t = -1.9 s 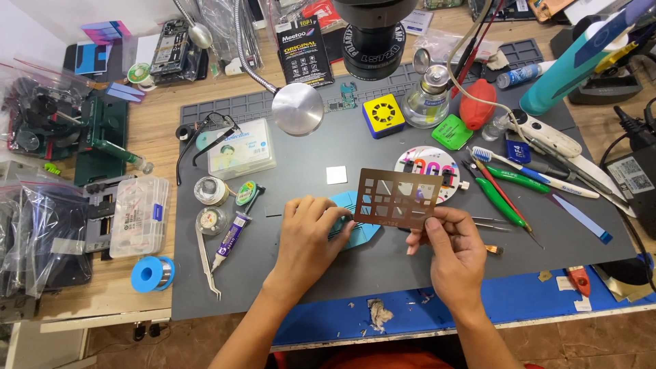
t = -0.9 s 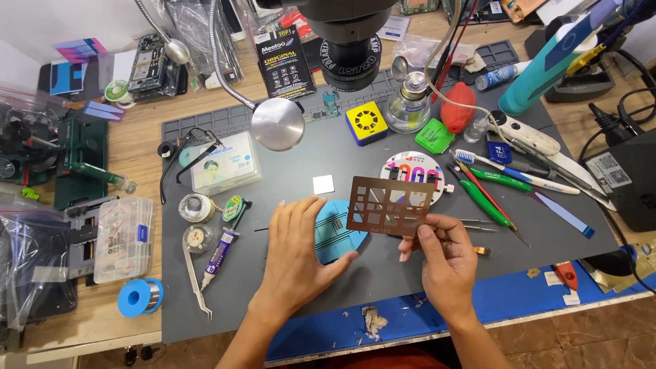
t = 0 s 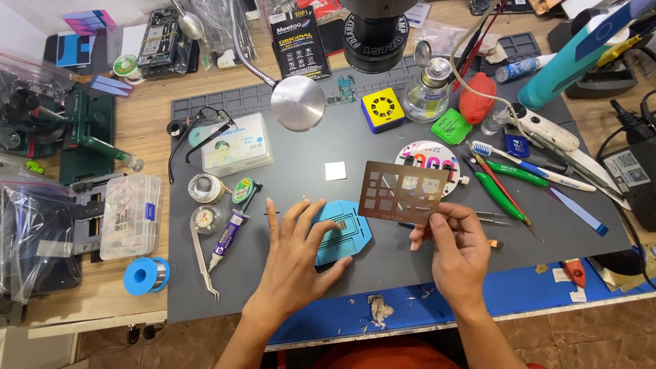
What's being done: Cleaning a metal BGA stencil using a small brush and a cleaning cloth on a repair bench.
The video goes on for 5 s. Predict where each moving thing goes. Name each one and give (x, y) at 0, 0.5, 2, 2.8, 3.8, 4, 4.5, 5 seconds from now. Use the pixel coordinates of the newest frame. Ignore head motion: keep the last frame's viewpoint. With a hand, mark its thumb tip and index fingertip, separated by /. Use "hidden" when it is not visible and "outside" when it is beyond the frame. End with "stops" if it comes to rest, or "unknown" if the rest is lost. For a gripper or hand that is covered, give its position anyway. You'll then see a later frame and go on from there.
metal BGA stencil: (403, 194) (361, 225) (360, 230) stops
left hand: (349, 257)/(338, 228) (288, 227)/(284, 209) (348, 264)/(335, 232) (349, 262)/(338, 233) (349, 261)/(336, 228) (349, 263)/(335, 232) (337, 238)/(319, 209) (340, 246)/(323, 206)
right hand: (439, 219)/(435, 210) (399, 232)/(390, 214) (386, 237)/(389, 210) (386, 235)/(385, 212) (358, 231)/(349, 220) (369, 222)/(386, 195) (367, 219)/(390, 205) (368, 223)/(394, 208)

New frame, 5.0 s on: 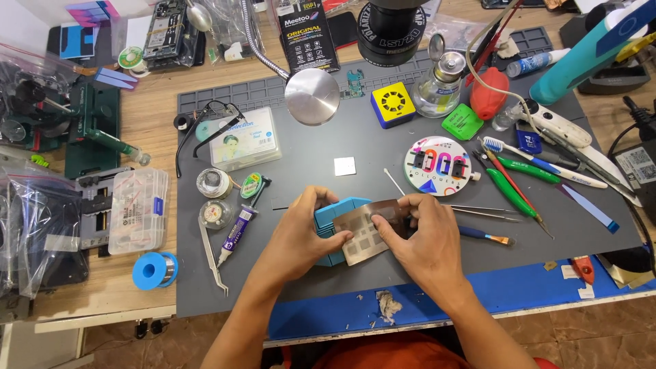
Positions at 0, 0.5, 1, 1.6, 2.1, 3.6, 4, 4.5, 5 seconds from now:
metal BGA stencil: (371, 230) (377, 219) (372, 218) (374, 218) (413, 199) (378, 212) stops
left hand: (350, 242)/(333, 202) (348, 222)/(344, 200) (349, 221)/(343, 200) (348, 226)/(349, 195) (347, 222)/(346, 194) (346, 213)/(351, 194) stops
right hand: (377, 219)/(404, 205) (378, 210)/(400, 188) (379, 205)/(388, 192) (387, 203)/(390, 195) (432, 183)/(435, 172) (377, 203)/(388, 173) stops

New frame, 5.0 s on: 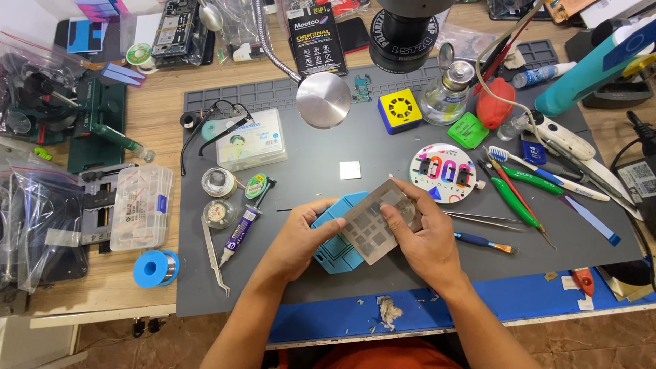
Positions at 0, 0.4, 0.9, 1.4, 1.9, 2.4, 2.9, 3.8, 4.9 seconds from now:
metal BGA stencil: (379, 221) (378, 221) (390, 215) (411, 205) (397, 205) (395, 207) (394, 209) (402, 213) (404, 220)
left hand: (353, 222)/(356, 201) (353, 224)/(355, 202) (340, 205)/(354, 196) (347, 215)/(348, 196) (352, 223)/(353, 202) (353, 221)/(352, 204) stops
right hand: (382, 210)/(391, 180) (384, 213)/(392, 180) (404, 211)/(421, 181) (421, 192)/(437, 165) (400, 194)/(411, 165) (395, 194)/(405, 166) (392, 197)/(404, 167) (404, 199)/(416, 171) (403, 205)/(411, 176)

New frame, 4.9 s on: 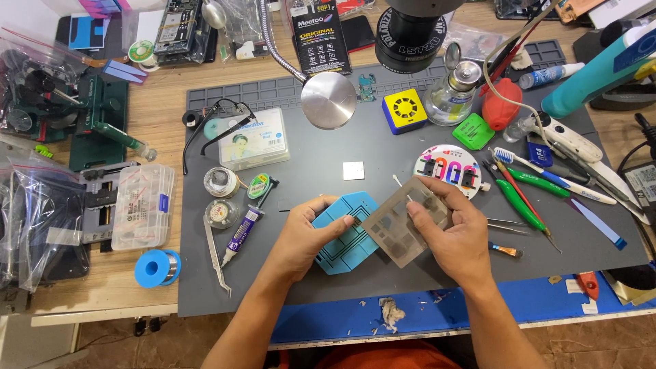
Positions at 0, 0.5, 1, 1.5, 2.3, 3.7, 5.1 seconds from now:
metal BGA stencil: (408, 222) (409, 215) (439, 195) (408, 185) (374, 197) stops
blue octagonal reballing platform: (346, 233) (346, 231) (352, 215) (363, 221) (364, 226) stops
left hand: (357, 218)/(354, 205) (348, 213)/(349, 202) (328, 206)/(337, 188) (342, 218)/(353, 191) (339, 215)/(352, 192) (347, 215)/(355, 192) (353, 219)/(357, 194)
right hand: (407, 207)/(416, 177) (421, 199)/(428, 172) (458, 190)/(473, 154) (416, 202)/(445, 144) (392, 204)/(400, 176) (392, 204)/(399, 184) (394, 206)/(400, 198)

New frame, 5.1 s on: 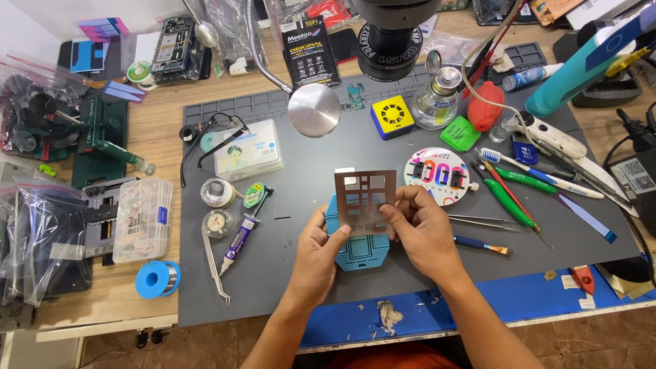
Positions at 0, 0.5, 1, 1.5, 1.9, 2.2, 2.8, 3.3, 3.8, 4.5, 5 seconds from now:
left hand: (345, 223)/(349, 199) (347, 224)/(348, 199) (348, 224)/(350, 198) (349, 225)/(349, 201) (349, 224)/(350, 202) (349, 224)/(350, 203) (349, 224)/(352, 204) (348, 222)/(351, 207) (342, 223)/(348, 205) (330, 225)/(342, 205) (353, 228)/(348, 209)
right hand: (385, 209)/(391, 201) (385, 208)/(387, 201) (385, 207)/(386, 199) (384, 205)/(389, 199) (383, 210)/(392, 200) (382, 213)/(393, 202) (365, 223)/(386, 182) (366, 224)/(388, 184) (375, 213)/(381, 183) (382, 209)/(386, 196) (379, 213)/(389, 189)

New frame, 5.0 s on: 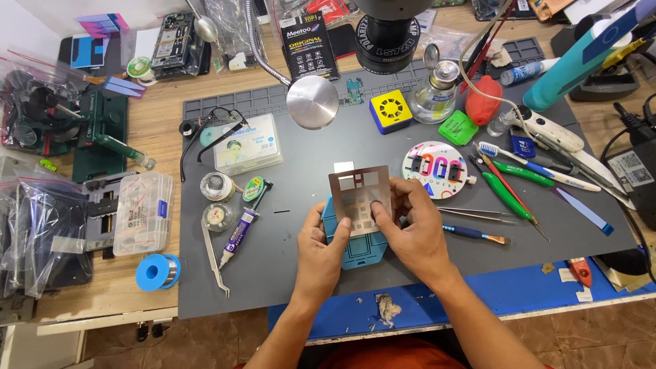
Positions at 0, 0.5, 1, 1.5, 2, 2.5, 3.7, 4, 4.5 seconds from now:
metal BGA stencil: (361, 200) (361, 200) (357, 202) (351, 199) (347, 200) (353, 203) (422, 178) (395, 181) (390, 180)
left hand: (351, 220)/(347, 202) (346, 220)/(346, 203) (343, 225)/(343, 212) (338, 224)/(339, 211) (336, 225)/(334, 211) (338, 227)/(338, 217) (321, 224)/(332, 198) (323, 221)/(336, 195) (310, 218)/(307, 197)
right hand: (377, 206)/(387, 182) (359, 219)/(391, 170) (421, 195)/(402, 196) (371, 212)/(380, 187) (378, 206)/(379, 191) (355, 223)/(375, 182) (435, 187)/(454, 158) (386, 220)/(406, 170) (345, 270)/(342, 196)

